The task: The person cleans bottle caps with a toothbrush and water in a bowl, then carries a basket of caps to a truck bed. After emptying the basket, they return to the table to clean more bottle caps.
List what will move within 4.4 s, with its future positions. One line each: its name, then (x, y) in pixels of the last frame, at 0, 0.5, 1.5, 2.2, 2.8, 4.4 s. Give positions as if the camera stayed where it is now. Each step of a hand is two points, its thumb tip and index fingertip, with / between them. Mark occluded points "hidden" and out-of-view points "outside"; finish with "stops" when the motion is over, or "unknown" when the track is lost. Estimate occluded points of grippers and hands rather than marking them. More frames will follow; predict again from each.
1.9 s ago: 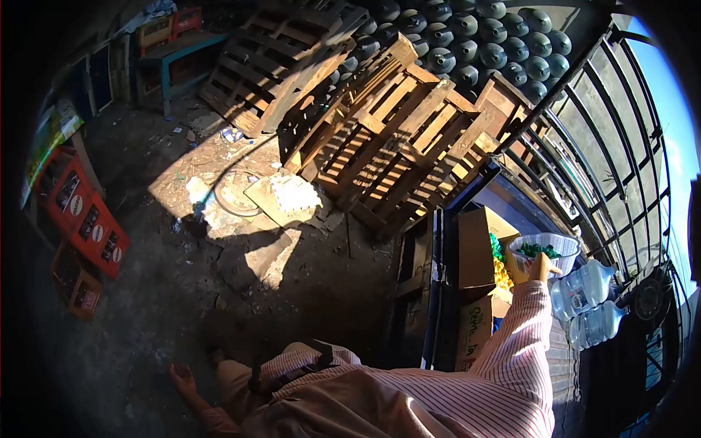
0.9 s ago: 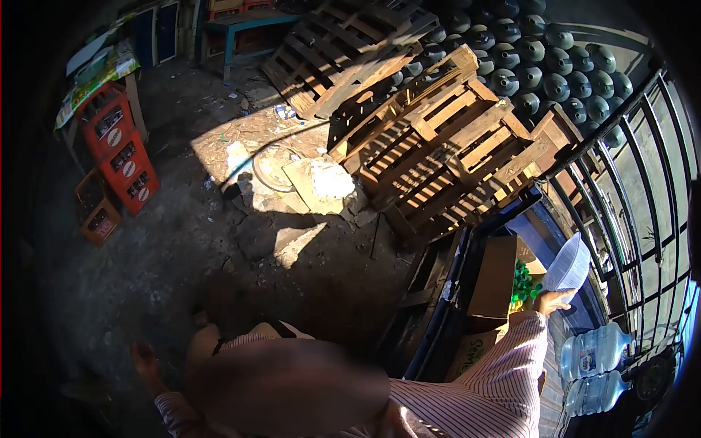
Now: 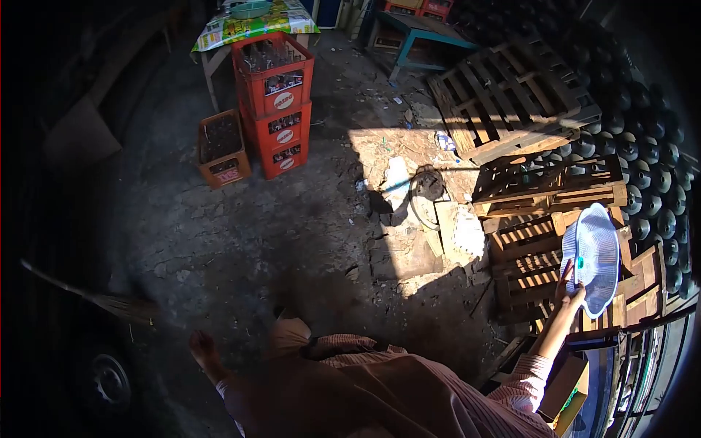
blue plastic basket: (592, 260) (396, 61) (185, 30) (214, 56) (278, 114) (209, 168)
single green bottle cap: (579, 263) (385, 72) (184, 32) (209, 54) (292, 112) hidden
left hand: (191, 336)/(192, 331) (146, 315)/(146, 308) (117, 81)/(115, 86) (182, 65)/(195, 65) (246, 102)/(262, 109) (167, 221)/(177, 211)
right hand: (578, 282)/(569, 271) (391, 93)/(393, 94) (181, 40)/(185, 42) (202, 59)/(215, 49) (282, 114)/(299, 111) (352, 310)/(361, 290)

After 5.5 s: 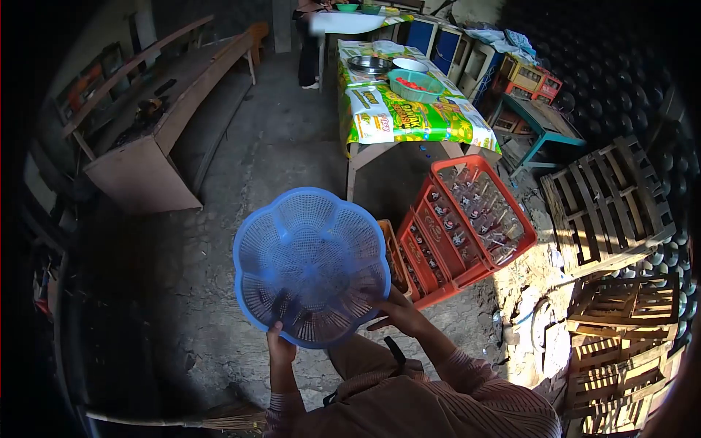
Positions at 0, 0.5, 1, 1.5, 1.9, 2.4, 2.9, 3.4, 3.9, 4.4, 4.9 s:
blue plastic basket: (312, 266) (307, 169) (300, 129) (319, 94) (340, 73) (355, 48) (369, 37) (369, 7) stops
white plastic bag: (384, 47) (384, 47) (384, 47) (384, 47) (384, 47) (384, 47) (384, 47) (384, 47) (384, 47) (385, 47) (353, 36)
left hand: (276, 323)/(281, 298) (220, 254)/(210, 239) (229, 194)/(219, 193) (259, 94)/(257, 89) (250, 113)/(245, 112) (261, 83)/(259, 85) (284, 64)/(282, 67) (288, 67)/(289, 70) (310, 57)/(310, 57) (345, 38)/(346, 37) (348, 40)/(350, 42)
right hand: (370, 299)/(367, 283) (309, 142)/(314, 140) (296, 90)/(300, 91) (308, 55)/(313, 57) (326, 38)/(329, 39) (338, 20)/(340, 21) (350, 8)/(353, 10) (338, 20)/(341, 21) (353, 45)/(357, 47) (385, 53)/(398, 53) (360, 36)/(365, 34)

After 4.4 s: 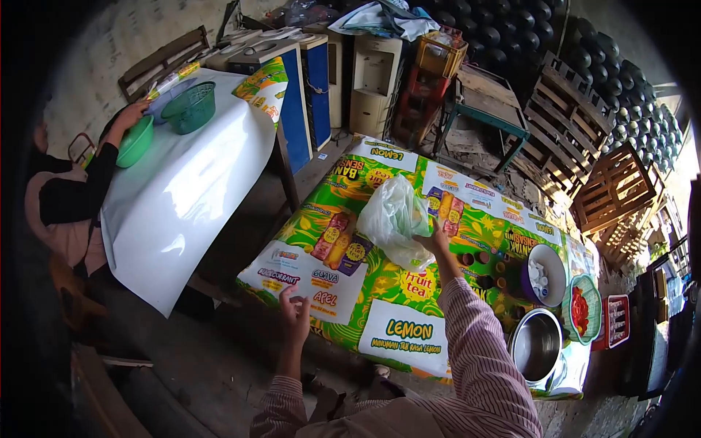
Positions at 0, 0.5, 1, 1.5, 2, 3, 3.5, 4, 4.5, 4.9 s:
white plastic bag: (396, 222) (323, 276) (162, 277) (115, 194) (132, 187) (133, 175) (133, 175) hidden hidden hidden
left hand: (308, 300)/(297, 288) (305, 288)/(295, 273) (146, 279)/(142, 262) (95, 220)/(80, 204) (132, 209)/(121, 190) (104, 201)/(93, 187) (180, 340)/(156, 328) (468, 394)/(472, 379) (491, 338)/(493, 327) (477, 304)/(474, 288)
right hand: (411, 238)/(431, 217) (352, 267)/(359, 251) (187, 257)/(180, 231) (150, 193)/(127, 165) (135, 187)/(144, 162) (113, 206)/(107, 189) (305, 397)/(302, 375) (522, 433)/(534, 418) (555, 379)/(563, 372) (551, 373)/(558, 369)

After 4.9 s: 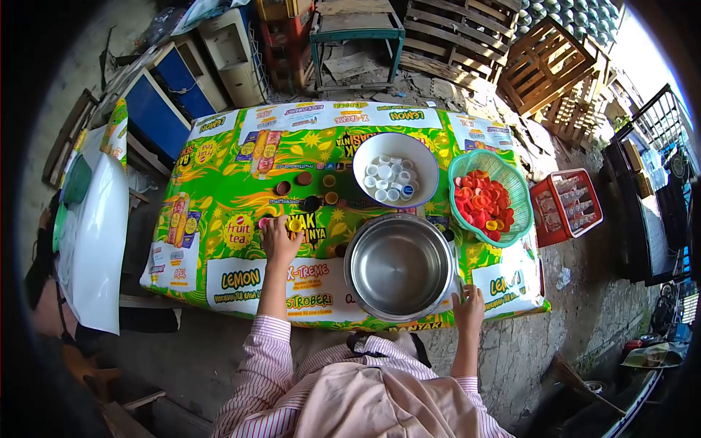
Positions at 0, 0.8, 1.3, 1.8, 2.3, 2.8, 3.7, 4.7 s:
green toothbrush: (457, 274) (470, 269) (489, 278) (487, 278) (465, 270) (424, 268) (440, 266) (419, 276)
yellow bottle cap: (294, 226) (390, 259) (402, 261) (403, 256) (409, 254) (410, 256) (412, 269) (404, 268)
left hand: (299, 233)/(285, 217) (390, 268)/(392, 250) (400, 268)/(406, 255) (405, 263)/(404, 251) (403, 252)/(407, 253) (401, 255)/(412, 250) (408, 276)/(398, 239) (409, 278)/(391, 232)
right hand: (456, 295)/(467, 288) (470, 287)/(472, 285) (488, 304)/(491, 298) (491, 302)/(492, 295) (466, 297)/(470, 284) (437, 303)/(439, 278) (444, 307)/(449, 282) (438, 313)/(437, 288)

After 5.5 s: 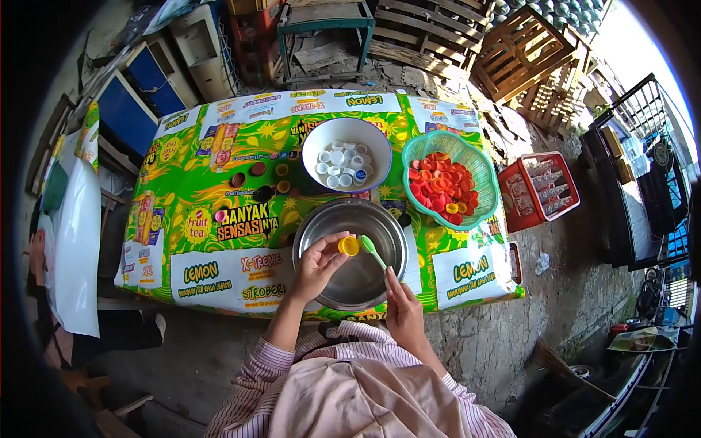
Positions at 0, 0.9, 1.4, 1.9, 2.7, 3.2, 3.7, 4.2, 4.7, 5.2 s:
green toothbrush: (376, 255) (378, 251) (379, 249) (388, 256) (390, 245) (422, 242) (408, 218) (483, 208) (484, 225) (485, 240)
yellow bottle cap: (349, 246) (345, 247) (355, 249) (360, 252) (350, 251) (374, 258) (401, 243) (463, 201) stops
yellow bottle cap: (283, 187) (283, 187) (283, 187) (283, 187) (283, 187) (283, 187) (283, 187) (283, 186) (299, 202) (354, 249)
left hand: (345, 255)/(346, 232) (333, 241)/(353, 240) (344, 239)/(359, 245) (357, 239)/(366, 245) (355, 247)/(351, 243) (382, 268)/(380, 251) (368, 267)/(359, 245) (285, 193)/(282, 186) (307, 209)/(294, 193) (356, 258)/(358, 243)
right hand: (389, 298)/(387, 271) (395, 290)/(395, 261) (400, 291)/(396, 264) (417, 291)/(407, 267) (408, 282)/(404, 256) (411, 272)/(407, 263) (403, 249)/(412, 243) (466, 232)/(488, 213) (467, 250)/(485, 232) (468, 264)/(484, 249)

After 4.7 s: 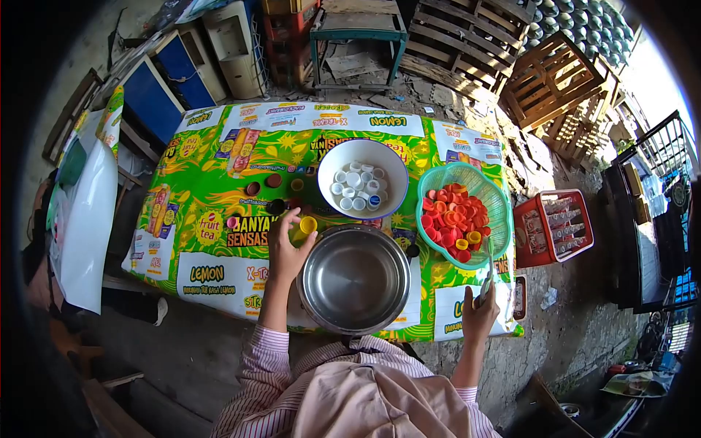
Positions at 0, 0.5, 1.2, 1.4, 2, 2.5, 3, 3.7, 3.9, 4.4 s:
green toothbrush: (490, 268) (489, 284) (385, 277) (383, 273) (375, 283) (385, 281) (374, 285) (372, 290) (380, 286) (396, 277)
yellow bottle cap: (308, 224) (359, 275) (362, 270) (360, 273) (354, 278) (357, 278) (357, 279) (359, 280) (360, 282) (356, 290)
left hand: (315, 233)/(304, 216) (359, 284)/(363, 269) (352, 270)/(360, 271) (350, 273)/(357, 272) (346, 275)/(354, 268) (349, 278)/(357, 269) (346, 276)/(358, 272) (348, 277)/(362, 274) (348, 280)/(362, 276) (360, 299)/(357, 279)
right hand: (469, 291)/(490, 276) (467, 306)/(486, 293) (402, 315)/(404, 289) (395, 313)/(393, 288) (389, 320)/(390, 291) (394, 320)/(396, 291) (390, 323)/(386, 299) (390, 328)/(388, 302) (390, 325)/(390, 300) (391, 312)/(400, 289)

